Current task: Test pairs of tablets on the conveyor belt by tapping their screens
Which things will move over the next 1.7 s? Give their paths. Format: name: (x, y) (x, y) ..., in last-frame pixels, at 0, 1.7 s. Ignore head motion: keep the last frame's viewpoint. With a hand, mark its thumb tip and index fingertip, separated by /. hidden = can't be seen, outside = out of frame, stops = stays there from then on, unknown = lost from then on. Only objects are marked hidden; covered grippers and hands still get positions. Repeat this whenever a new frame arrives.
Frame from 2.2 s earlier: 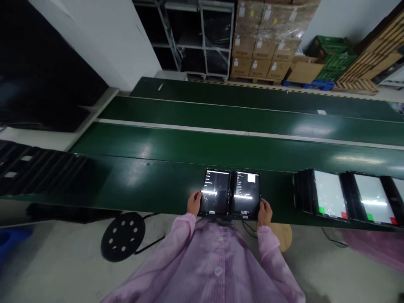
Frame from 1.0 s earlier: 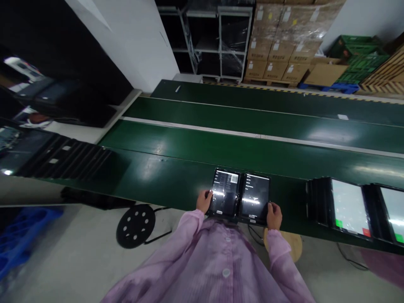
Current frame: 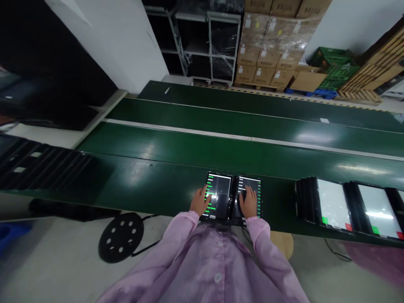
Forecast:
black tablet: (218, 196) (246, 200)
left hand: (209, 195)/(207, 185) (237, 204)/(231, 198)

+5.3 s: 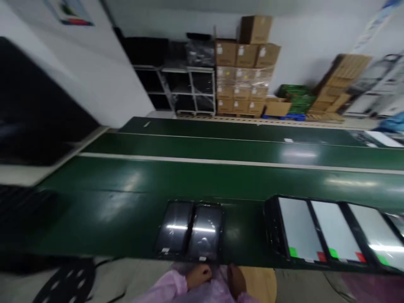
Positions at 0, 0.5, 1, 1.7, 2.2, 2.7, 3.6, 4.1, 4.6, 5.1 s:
black tablet: (175, 227) (175, 227) (175, 227) (171, 232) (175, 215) (175, 231) (172, 229) stops

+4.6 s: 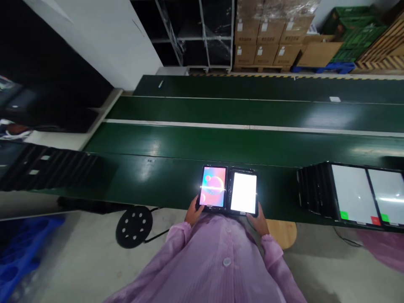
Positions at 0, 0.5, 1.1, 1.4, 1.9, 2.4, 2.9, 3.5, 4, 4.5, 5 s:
left hand: (202, 204)/(199, 194) (206, 203)/(200, 193) (207, 204)/(205, 194) (207, 204)/(205, 194) (209, 204)/(205, 194) (209, 204)/(205, 194) (212, 198)/(212, 189) (205, 199)/(203, 189) (204, 204)/(199, 194) (205, 206)/(199, 193) (205, 201)/(198, 194)

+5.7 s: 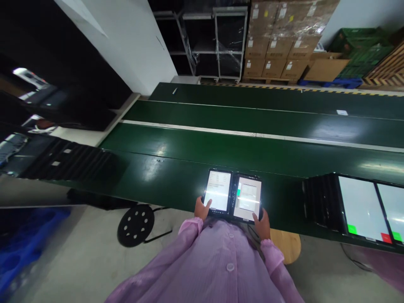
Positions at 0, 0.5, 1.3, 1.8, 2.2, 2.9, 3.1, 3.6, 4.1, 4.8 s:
left hand: (210, 199)/(202, 196) (207, 206)/(203, 198) (208, 201)/(203, 197) (207, 204)/(202, 198) (208, 200)/(202, 197) (223, 210)/(220, 216) (222, 210)/(219, 216) (224, 208)/(221, 215) (211, 206)/(209, 213) (218, 204)/(218, 209)
right hand: (254, 212)/(261, 208) (254, 212)/(261, 208) (254, 212)/(261, 208) (255, 212)/(261, 207) (255, 212)/(261, 208) (246, 211)/(245, 215) (243, 212)/(243, 216) (246, 211)/(246, 214) (253, 212)/(252, 218) (248, 212)/(248, 217)

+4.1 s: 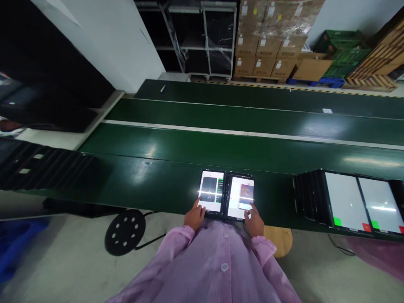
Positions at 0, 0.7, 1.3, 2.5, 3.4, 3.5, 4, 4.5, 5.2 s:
left hand: (204, 208)/(203, 214) (212, 205)/(212, 210) (216, 209)/(214, 213) (217, 210)/(215, 214) (224, 216)/(224, 218) (228, 216)/(226, 218) (245, 205)/(241, 210) (243, 206)/(241, 209) (232, 208)/(230, 212)
right hand: (247, 211)/(246, 217) (242, 211)/(242, 217) (227, 216)/(228, 217) (240, 209)/(238, 212) (247, 212)/(245, 218) (247, 213)/(246, 219) (249, 208)/(248, 213) (249, 204)/(248, 208) (240, 207)/(239, 211)

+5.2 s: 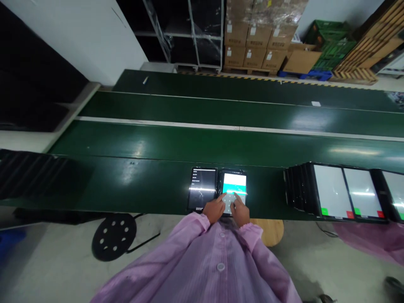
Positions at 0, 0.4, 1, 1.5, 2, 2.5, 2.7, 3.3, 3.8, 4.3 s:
left hand: (224, 204)/(223, 209) (220, 204)/(219, 209) (197, 194)/(197, 198) (196, 187)/(196, 191) (188, 194)/(190, 191) (187, 195)/(190, 192) (188, 196)/(189, 193) (191, 193)/(190, 189) (197, 182)/(196, 176) (194, 189)/(194, 181)
right hand: (233, 203)/(232, 206) (237, 199)/(236, 203) (237, 202)/(237, 207) (229, 198)/(228, 201) (236, 194)/(236, 196) (249, 204)/(248, 202) (248, 204)/(248, 202) (242, 203)/(247, 202) (236, 197)/(242, 189) (230, 190)/(231, 181)

